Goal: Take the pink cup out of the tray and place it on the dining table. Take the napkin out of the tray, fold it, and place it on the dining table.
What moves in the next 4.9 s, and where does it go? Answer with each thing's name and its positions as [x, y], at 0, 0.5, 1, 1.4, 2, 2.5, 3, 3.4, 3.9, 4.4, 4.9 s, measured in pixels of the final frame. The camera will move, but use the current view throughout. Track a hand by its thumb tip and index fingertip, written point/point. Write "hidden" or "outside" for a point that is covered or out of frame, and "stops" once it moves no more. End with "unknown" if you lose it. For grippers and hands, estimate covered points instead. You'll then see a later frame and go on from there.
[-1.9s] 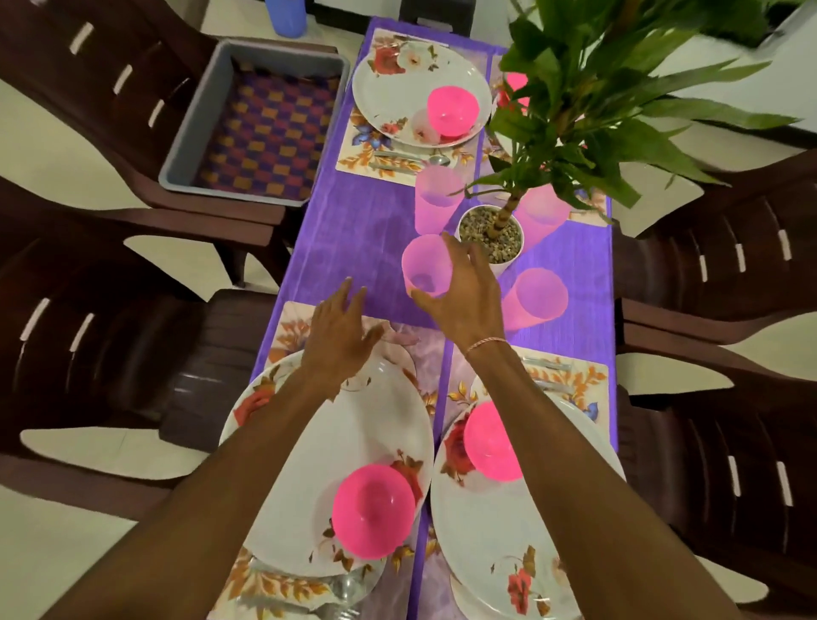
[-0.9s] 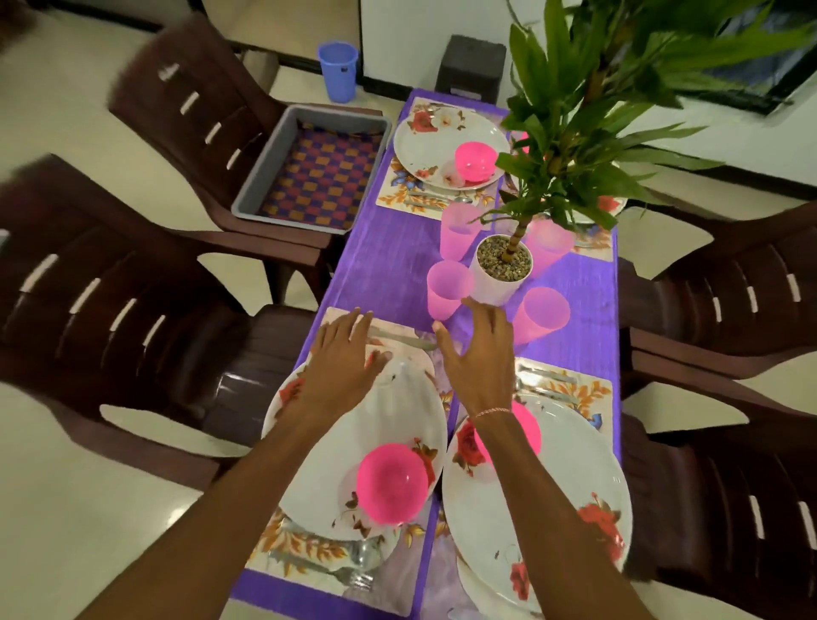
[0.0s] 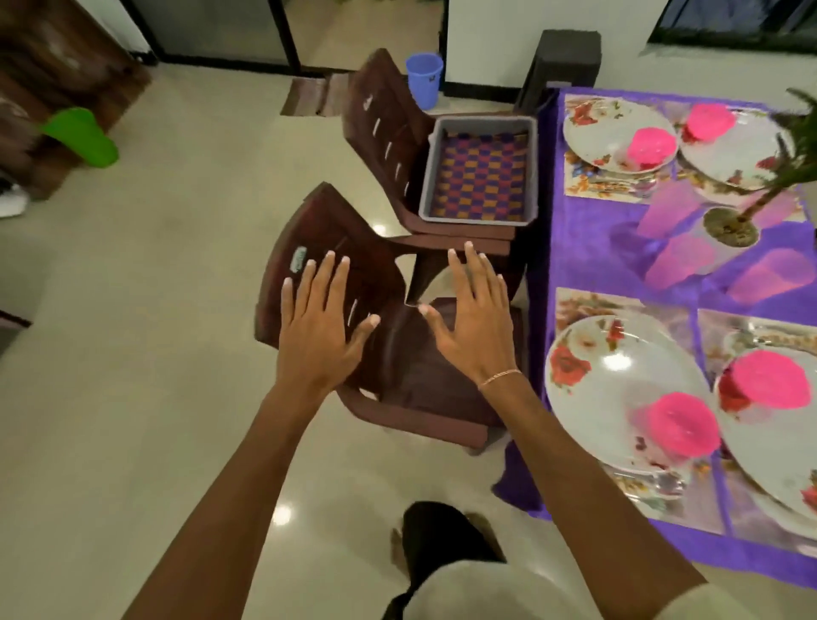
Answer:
purple and orange checkered napkin: [480, 176] [480, 176] [480, 176] [480, 176] [480, 176] [480, 176] [487, 176] [490, 161] [488, 109] [500, 54] outside
left hand: [373, 312]/[340, 262] [287, 194]/[276, 152] [328, 142]/[336, 114] [316, 60]/[331, 42] [417, 49]/[433, 44] [480, 97]/[492, 102] [493, 132]/[498, 142] [499, 126]/[497, 130] [513, 102]/[518, 103] [493, 81]/[491, 81] outside
right hand: [426, 302]/[457, 252] [341, 209]/[377, 178] [349, 158]/[387, 148] [338, 90]/[369, 92] [429, 75]/[441, 88] [464, 119]/[462, 122] [468, 139]/[467, 138] [471, 128]/[471, 125] [474, 50]/[474, 51] outside outside

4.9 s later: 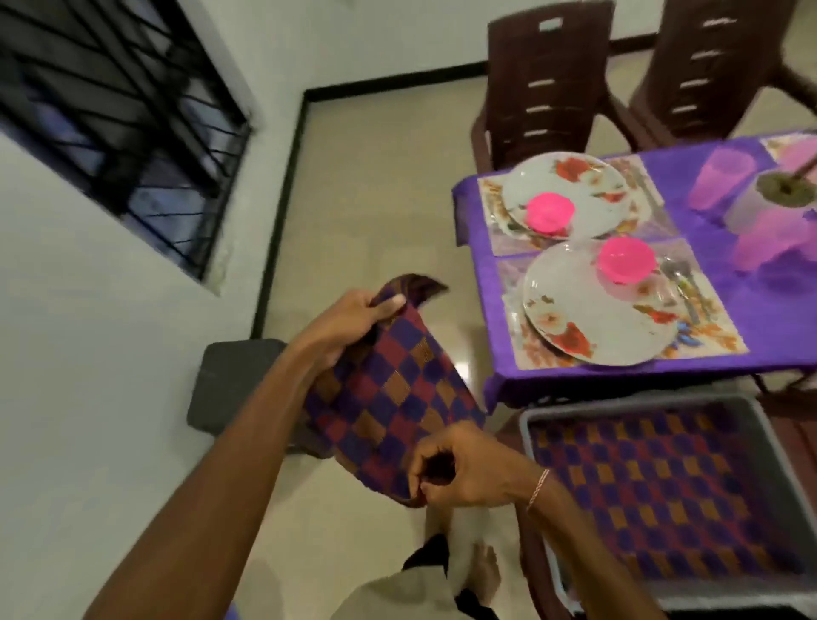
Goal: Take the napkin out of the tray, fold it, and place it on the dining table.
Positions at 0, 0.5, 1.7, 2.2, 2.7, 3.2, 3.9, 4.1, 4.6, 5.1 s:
purple and orange checkered napkin: [389, 396] [228, 264] [117, 185] [72, 152] [40, 126] [64, 210] outside [35, 183] [51, 185] [37, 189]
left hand: [408, 300]/[393, 330] [139, 180]/[180, 205] outside outside [88, 136]/outside outside outside outside outside outside
right hand: [424, 488]/[411, 489] [317, 240]/[331, 187] [161, 157]/[153, 138] [82, 121]/[85, 122] [34, 94]/[44, 95] [75, 131]/[79, 119] [47, 134]/[39, 117] [84, 169]/[78, 155] [91, 136]/[58, 128] [98, 133]/[85, 138]

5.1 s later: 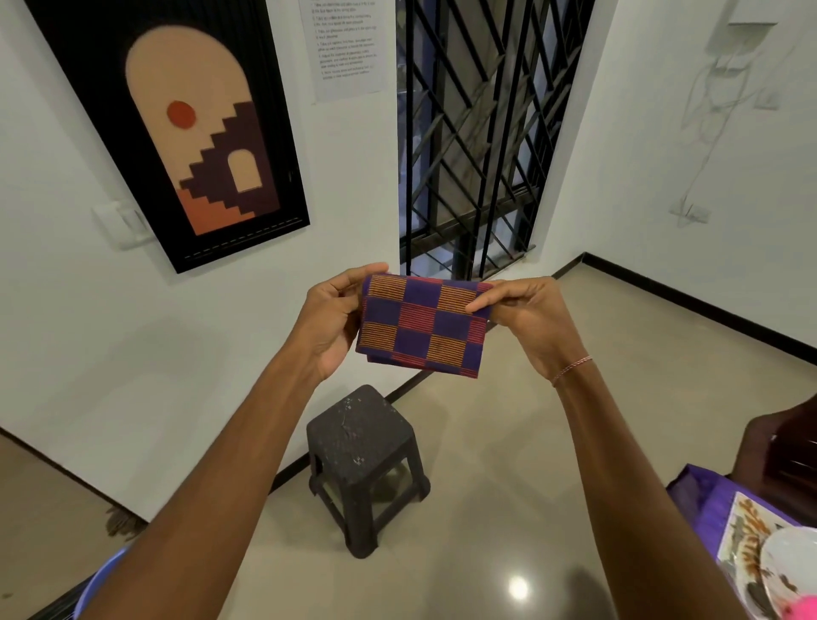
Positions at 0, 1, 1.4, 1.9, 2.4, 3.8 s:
purple and orange checkered napkin: [423, 323] [499, 414] outside outside outside outside
left hand: [366, 283]/[384, 270] [476, 391]/[481, 377] [716, 540]/[704, 557] outside outside outside
right hand: [480, 303]/[471, 303] [524, 417]/[529, 413] outside outside outside outside

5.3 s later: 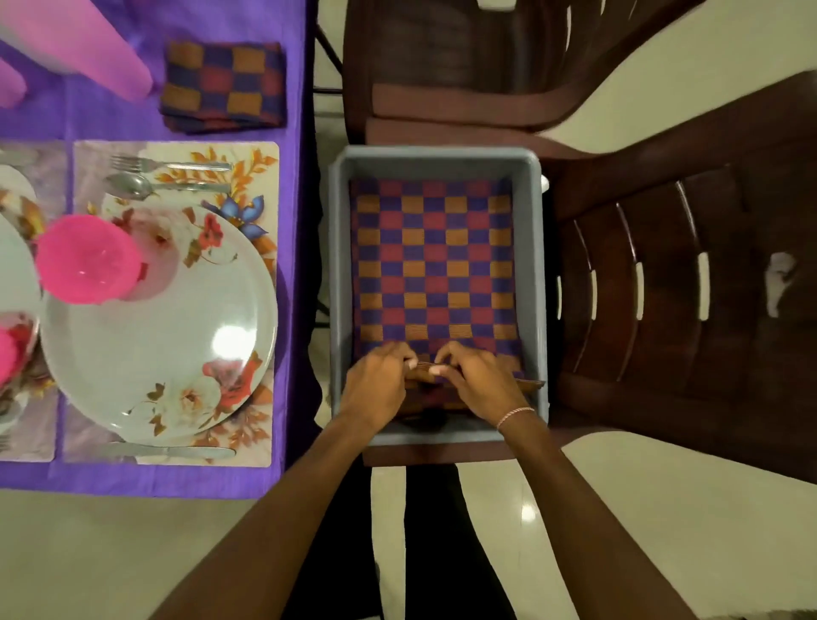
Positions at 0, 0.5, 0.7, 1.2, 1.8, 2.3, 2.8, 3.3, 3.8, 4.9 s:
purple and orange checkered napkin: [437, 384] [315, 518] outside hidden hidden hidden hidden hidden hidden hidden
right hand: [434, 368]/[439, 363] outside outside unknown

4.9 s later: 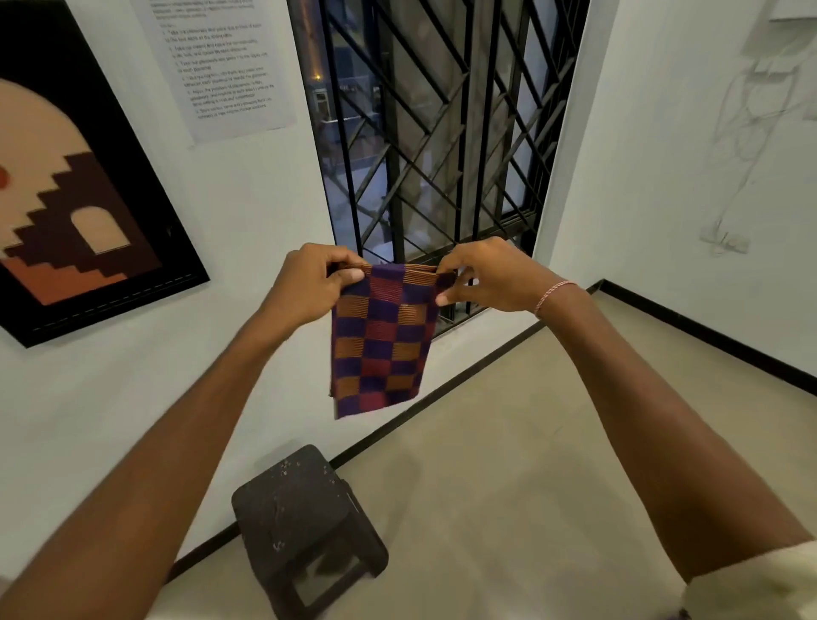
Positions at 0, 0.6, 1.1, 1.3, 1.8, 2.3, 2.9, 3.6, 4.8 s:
purple and orange checkered napkin: [383, 337] [375, 343] [383, 327] [384, 335] [404, 326] [418, 364] [410, 363] [415, 362] [753, 523]
left hand: [357, 270]/[367, 269] [351, 262]/[356, 255] [356, 267]/[358, 246] [356, 268]/[358, 250] [386, 298]/[386, 298] [393, 361]/[386, 341] [352, 333]/[376, 333] [384, 338]/[384, 328] [748, 452]/[754, 473]
right hand: [437, 298]/[435, 283] [429, 294]/[444, 287] [440, 282]/[452, 274] [443, 282]/[461, 276] [453, 255]/[448, 256] [444, 360]/[446, 347] [459, 334]/[445, 337] [430, 350]/[444, 336] outside

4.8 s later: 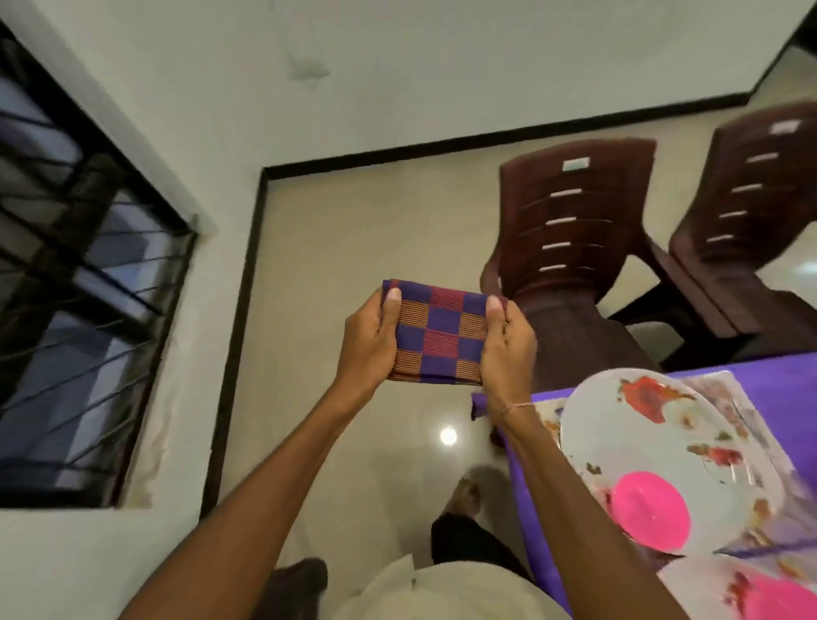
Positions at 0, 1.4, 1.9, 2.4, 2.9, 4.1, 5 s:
purple and orange checkered napkin: [439, 332] [792, 391] [800, 394] stops
left hand: [394, 289]/[410, 299] [763, 365]/[765, 344] [771, 377]/[768, 349] [765, 420]/[786, 398] outside outside outside
right hand: [495, 299]/[477, 309] [806, 428]/[808, 436] [810, 435]/[809, 444] [814, 539]/outside outside outside outside

